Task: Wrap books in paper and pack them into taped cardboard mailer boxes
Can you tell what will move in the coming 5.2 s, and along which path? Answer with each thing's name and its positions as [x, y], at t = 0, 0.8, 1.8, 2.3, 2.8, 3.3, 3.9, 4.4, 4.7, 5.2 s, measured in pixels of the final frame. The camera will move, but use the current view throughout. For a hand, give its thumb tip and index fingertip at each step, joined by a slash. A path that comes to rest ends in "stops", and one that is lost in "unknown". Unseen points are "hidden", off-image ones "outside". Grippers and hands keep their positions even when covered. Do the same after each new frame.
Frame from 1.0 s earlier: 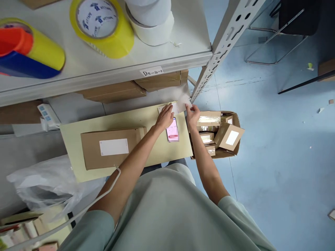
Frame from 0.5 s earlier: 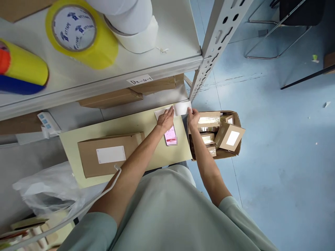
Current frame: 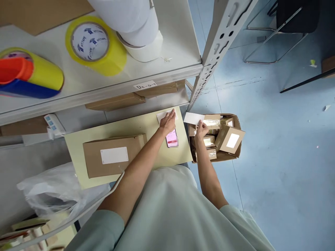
white adhesive label: [194, 119] [162, 146] [45, 217] outside [30, 223] [27, 213] [38, 200] [12, 222] [33, 214] [58, 204]
label backing paper: hidden hidden hidden hidden hidden [36, 204] [55, 186] hidden hidden hidden
left hand: [172, 123]/[176, 113] [145, 163]/[149, 161] outside/[33, 246] [9, 248]/[22, 244] [33, 222]/[40, 220] [22, 212]/[46, 196] [48, 190]/[62, 186] unknown
right hand: [201, 118]/[197, 124] [173, 144]/[180, 151] [61, 207]/[93, 202] outside [12, 233]/[33, 226] [0, 231]/[32, 217] outside/[32, 216] outside/[33, 219] [12, 229]/[54, 210] [57, 215]/[73, 209]

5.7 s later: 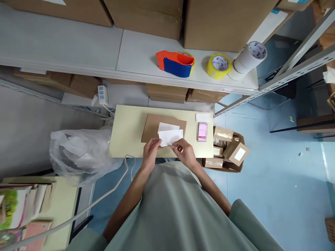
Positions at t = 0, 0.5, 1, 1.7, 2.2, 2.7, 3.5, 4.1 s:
white adhesive label: [171, 137] [172, 140] [169, 138] [169, 130] stops
left hand: [163, 139]/[160, 141] [163, 139]/[160, 141] [159, 137]/[157, 138] [157, 127]/[158, 129] stops
right hand: [169, 146]/[170, 148] [184, 140]/[184, 143] [179, 141]/[179, 144] [178, 132]/[177, 134] [178, 131]/[177, 134] [179, 131]/[177, 134] [179, 135]/[180, 137] [176, 133]/[177, 134]

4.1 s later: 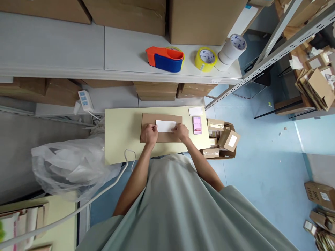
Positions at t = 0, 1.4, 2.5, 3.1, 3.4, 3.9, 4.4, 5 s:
long taped cardboard mailer box: [162, 128] [162, 128] [162, 128] [162, 128] [162, 128] [162, 128] [167, 138] [189, 144]
left hand: [155, 125]/[156, 127] [154, 126]/[154, 127] [155, 131]/[153, 126] [155, 131]/[154, 127] [153, 132]/[152, 128] [141, 140]/[141, 138] [150, 141]/[146, 138] [174, 142]/[168, 141]
right hand: [173, 128]/[174, 130] [156, 123]/[160, 128] [161, 120]/[162, 127] [170, 125]/[172, 130] [167, 122]/[168, 128] [182, 141]/[184, 137] [185, 142]/[186, 136] [211, 147]/[205, 142]

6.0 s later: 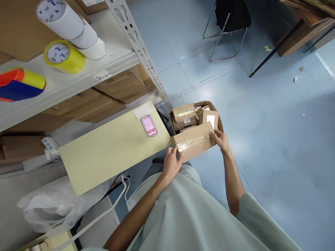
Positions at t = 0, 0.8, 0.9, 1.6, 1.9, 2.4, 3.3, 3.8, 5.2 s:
long taped cardboard mailer box: [195, 142] [197, 125] [197, 124] [201, 126] stops
small cardboard box with white label: [210, 120] [218, 121] [217, 124] stops
left hand: [181, 153]/[180, 151] [185, 144]/[186, 140] [181, 147]/[182, 143] [142, 173]/[143, 169] [104, 225]/[108, 216] outside outside outside outside
right hand: [211, 131]/[210, 131] [203, 122]/[203, 120] [198, 125]/[198, 124] [141, 160]/[146, 153] [89, 220]/[98, 203] outside outside outside outside

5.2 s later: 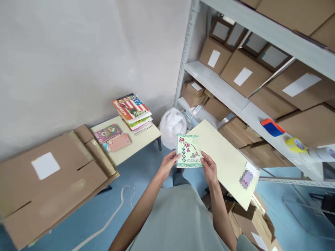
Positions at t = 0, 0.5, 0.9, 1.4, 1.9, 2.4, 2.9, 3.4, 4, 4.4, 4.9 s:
green paperback book with Chinese title: [189, 151] [222, 133] [229, 134] [231, 133] [233, 133] [224, 133] [225, 136] [226, 132] [233, 129] [236, 128] [232, 126]
left hand: [182, 154]/[183, 151] [220, 135]/[217, 130] [232, 136]/[227, 133] [232, 142]/[233, 136] [231, 124]/[226, 132] [228, 132]/[223, 134] [225, 137]/[221, 133] [228, 125]/[221, 128] [229, 123]/[228, 121] [232, 119]/[230, 118] [231, 120]/[227, 116]
right hand: [201, 158]/[200, 152] [233, 144]/[230, 142] [238, 137]/[232, 138] [237, 133]/[232, 139] [244, 136]/[236, 135] [230, 133]/[227, 134] [235, 135]/[228, 137] [238, 135]/[232, 132] [240, 129]/[239, 127] [244, 128]/[243, 125] [248, 129]/[242, 125]

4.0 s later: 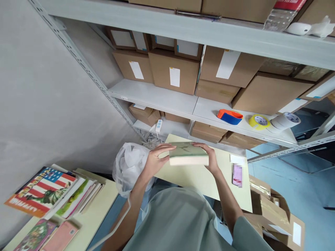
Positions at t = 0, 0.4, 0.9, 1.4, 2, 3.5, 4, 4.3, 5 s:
green paperback book with Chinese title: [188, 153] [190, 150] [186, 148] [188, 144] [189, 147] [196, 136] [184, 152] [179, 153] [168, 146]
left hand: [175, 154]/[175, 150] [174, 149]/[174, 145] [176, 149]/[175, 139] [182, 139]/[172, 150] [178, 134]/[179, 136] [190, 149]/[196, 147] [177, 148]/[175, 146] [173, 151]/[171, 148] [160, 146]/[160, 146]
right hand: [192, 153]/[193, 147] [196, 151]/[196, 143] [201, 148]/[196, 142] [200, 140]/[205, 151] [205, 140]/[198, 144] unknown

